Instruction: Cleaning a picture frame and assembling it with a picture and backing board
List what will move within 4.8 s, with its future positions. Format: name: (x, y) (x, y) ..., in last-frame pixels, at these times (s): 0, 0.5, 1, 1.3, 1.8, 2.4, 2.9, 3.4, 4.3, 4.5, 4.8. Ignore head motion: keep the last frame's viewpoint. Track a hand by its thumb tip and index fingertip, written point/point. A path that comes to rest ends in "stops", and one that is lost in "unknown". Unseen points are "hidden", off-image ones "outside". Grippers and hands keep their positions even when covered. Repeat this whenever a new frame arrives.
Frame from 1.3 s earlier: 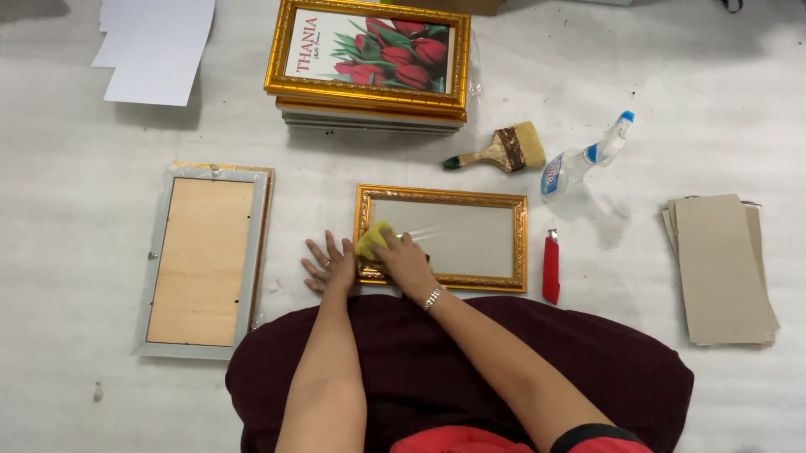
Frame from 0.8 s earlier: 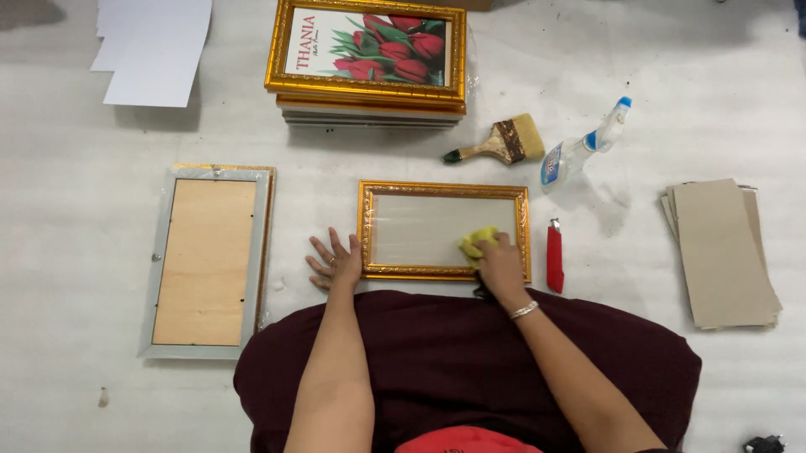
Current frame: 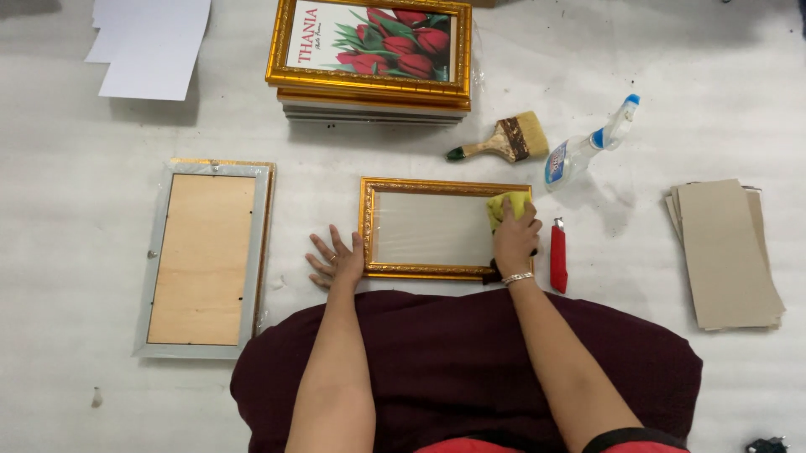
yellow cleaning cloth: (509, 208) (366, 193) (528, 197) (459, 189) (391, 221) (448, 214) (411, 239) (469, 244) (524, 252) (487, 247) (384, 232)
right hand: (503, 223)/(505, 200) (366, 212)/(358, 194) (525, 210)/(525, 192) (449, 207)/(454, 184) (396, 236)/(387, 222) (445, 232)/(444, 209) (429, 252)/(411, 246) (484, 260)/(463, 249) (537, 261)/(527, 252) (495, 258)/(485, 251) (394, 245)/(383, 235)

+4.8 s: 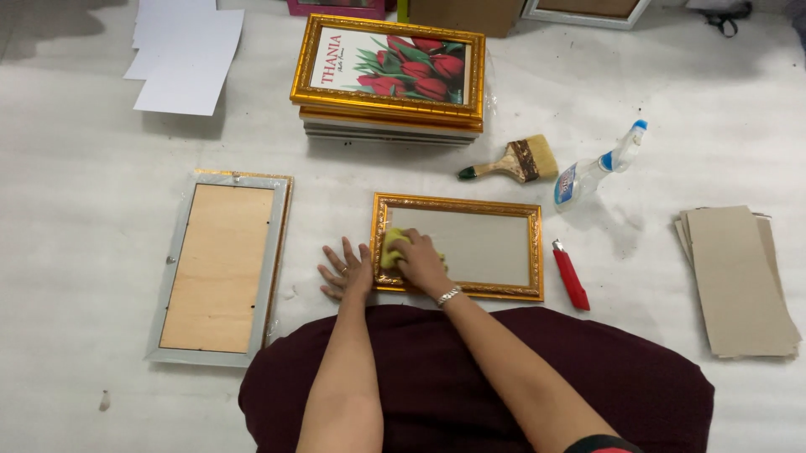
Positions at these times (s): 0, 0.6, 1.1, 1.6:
yellow cleaning cloth: (394, 248) (523, 239) (381, 236) (486, 228)
right hand: (403, 261)/(393, 251) (529, 259)/(517, 240) (376, 255)/(377, 240) (491, 245)/(479, 227)

